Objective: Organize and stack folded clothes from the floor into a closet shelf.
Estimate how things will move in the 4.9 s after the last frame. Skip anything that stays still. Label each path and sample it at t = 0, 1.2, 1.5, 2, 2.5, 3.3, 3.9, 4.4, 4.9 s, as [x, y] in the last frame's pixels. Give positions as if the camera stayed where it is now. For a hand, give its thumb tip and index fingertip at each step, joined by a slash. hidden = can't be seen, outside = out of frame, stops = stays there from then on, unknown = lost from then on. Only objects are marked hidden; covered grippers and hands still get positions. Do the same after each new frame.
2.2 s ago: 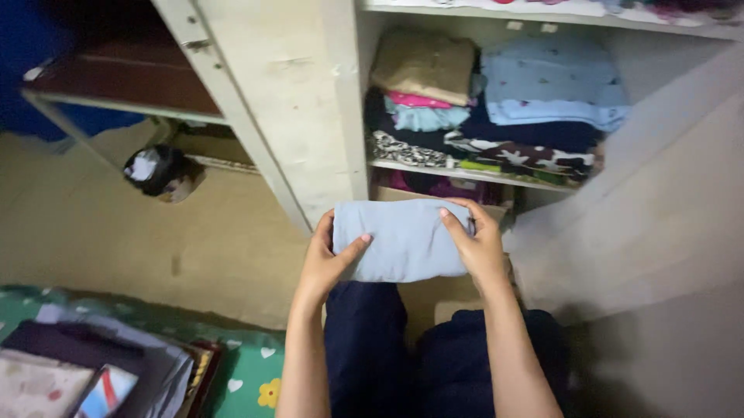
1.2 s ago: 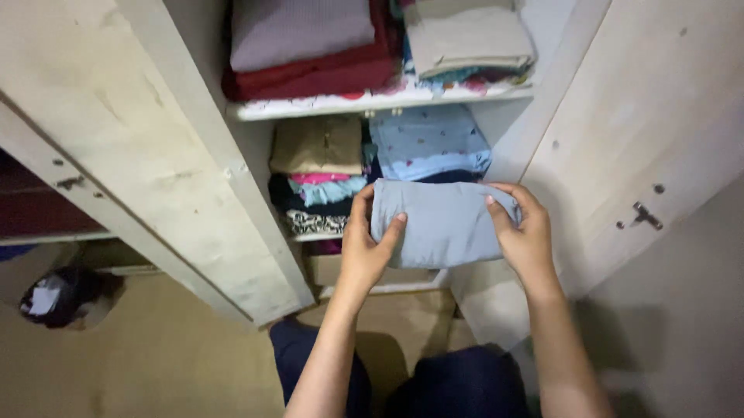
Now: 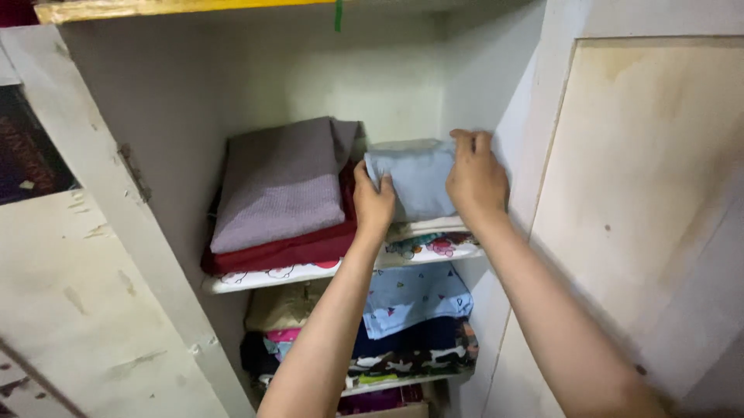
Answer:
folded grey-blue cloth: [416, 180] [412, 189] [413, 192] [417, 198] [428, 204] [435, 221] hidden hidden hidden
left hand: [386, 175]/[365, 159] [415, 197]/[409, 181] [414, 197]/[406, 185] [409, 200]/[405, 185] [412, 209]/[400, 187] [399, 289]/[388, 251] [337, 393]/[319, 351] outside outside
right hand: [463, 162]/[457, 134] [422, 189]/[422, 177] [424, 193]/[423, 182] [429, 193]/[430, 182] [449, 202]/[451, 190] [462, 278]/[462, 259] [417, 368]/[417, 344] outside outside

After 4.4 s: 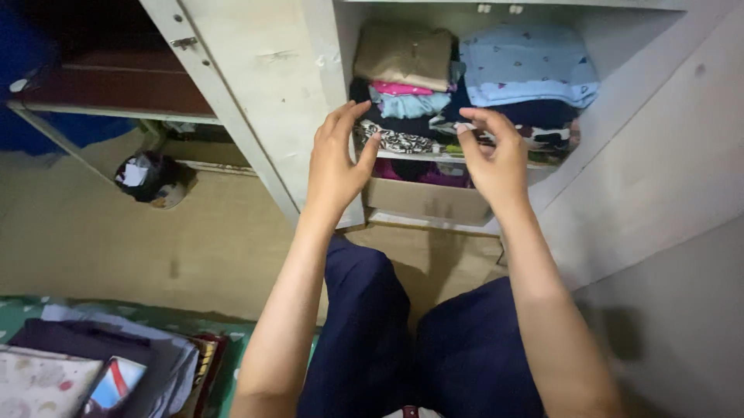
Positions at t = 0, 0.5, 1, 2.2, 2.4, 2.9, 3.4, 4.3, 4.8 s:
white cartoon-print garment: [44, 385] [44, 385] [44, 385] [44, 385] [44, 385] outside outside outside outside
left hand: [376, 138]/[365, 105] [319, 170]/[305, 142] [230, 198]/[208, 175] outside outside outside outside outside outside
right hand: [461, 127]/[463, 111] [387, 152]/[387, 136] [308, 174]/[304, 157] [123, 357]/[112, 344] [117, 382]/[107, 368] [113, 396]/[102, 374] [106, 405]/[120, 363] [109, 399]/[122, 379] [133, 383]/[148, 371]

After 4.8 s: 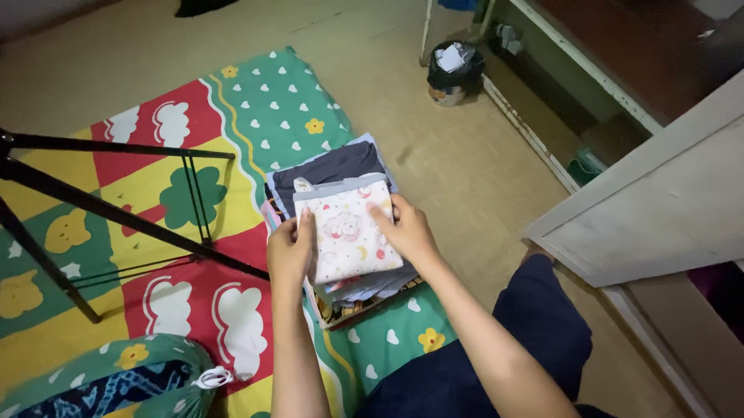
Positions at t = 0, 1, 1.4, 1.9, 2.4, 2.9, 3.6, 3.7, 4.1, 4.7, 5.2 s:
white cartoon-print garment: [346, 229] [380, 203] [450, 202] [593, 232] outside outside outside outside outside outside outside
left hand: [308, 211]/[311, 230] [326, 179]/[335, 174] [394, 171]/[398, 169] [537, 184]/[539, 183] [699, 254]/[698, 250] outside outside outside outside outside outside
right hand: [373, 209]/[380, 210] [418, 177]/[423, 171] [489, 180]/[494, 174] [644, 226]/[648, 214] outside outside outside outside unknown

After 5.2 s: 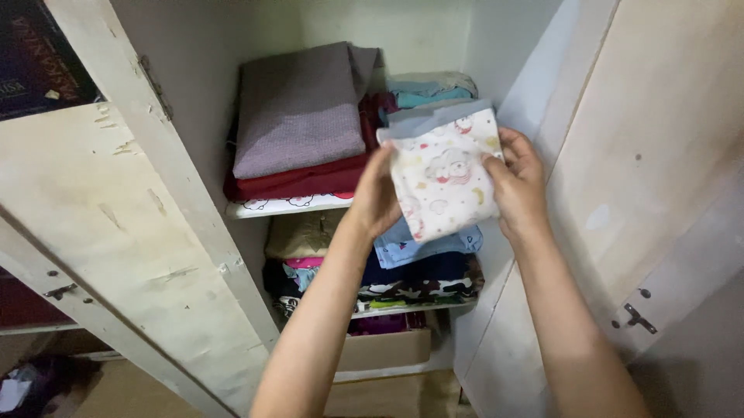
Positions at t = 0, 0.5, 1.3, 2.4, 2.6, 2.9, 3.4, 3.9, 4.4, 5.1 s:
white cartoon-print garment: [446, 172] [431, 229] [454, 107] [446, 115] [445, 117] [443, 118] [444, 116] [469, 137] [469, 137] hidden
left hand: [388, 144]/[423, 142] [427, 207]/[434, 199] [418, 116]/[395, 91] [424, 114]/[419, 111] [428, 114]/[421, 103] [424, 117]/[420, 109] [426, 116]/[420, 105] [409, 103]/[399, 87] [396, 173]/[384, 149] [360, 265]/[352, 237]
right hand: [484, 156]/[489, 130] [448, 206]/[447, 172] [495, 91]/[520, 87] [454, 105]/[450, 92] [456, 107]/[455, 106] [453, 108]/[454, 111] [451, 108]/[455, 102] [462, 96]/[469, 85] [469, 177]/[476, 148] [440, 270]/[445, 243]

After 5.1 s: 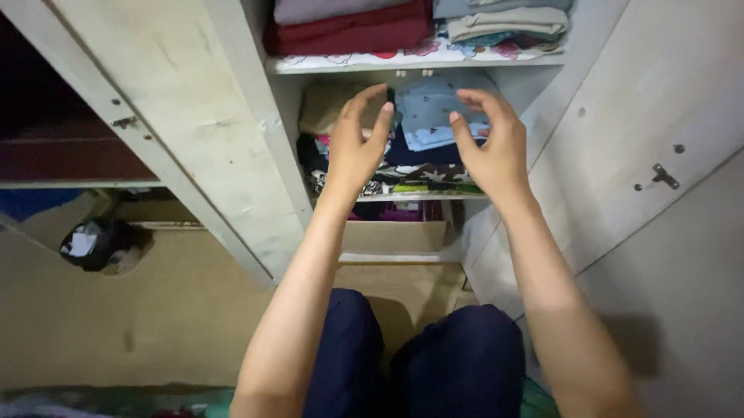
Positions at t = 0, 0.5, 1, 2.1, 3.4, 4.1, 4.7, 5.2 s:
left hand: [390, 106]/[384, 86] [287, 179]/[279, 158] [175, 262]/[164, 243] outside outside outside outside outside
right hand: [454, 116]/[461, 92] [356, 173]/[358, 151] [235, 239]/[231, 218] outside outside outside/[84, 401] outside outside/[89, 411]

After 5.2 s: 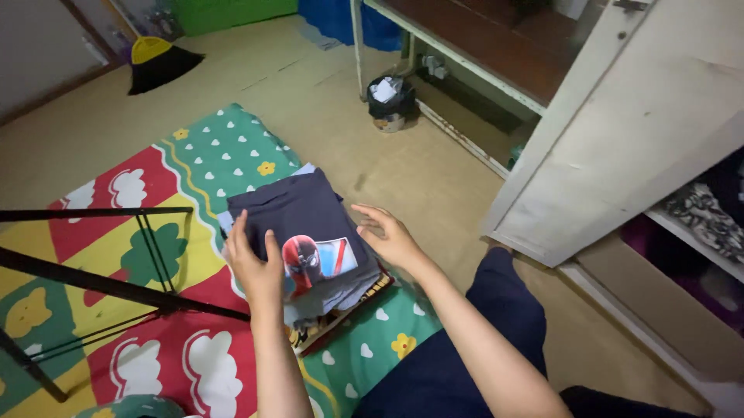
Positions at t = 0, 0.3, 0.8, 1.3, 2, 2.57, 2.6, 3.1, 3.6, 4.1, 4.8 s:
left hand: [269, 235]/[242, 213] [307, 213]/[286, 189] [406, 212]/[404, 193] [517, 229]/[520, 210] [670, 240]/[675, 226] [691, 169]/[691, 160] [692, 169]/[692, 158] [689, 178]/[678, 173] [694, 173]/[684, 180] [641, 160]/[667, 178] [688, 200]/[675, 176]
right hand: [360, 231]/[354, 208] [390, 222]/[386, 199] [482, 227]/[483, 210] [592, 256]/[594, 239] [733, 266]/[742, 250] outside outside outside outside outside outside

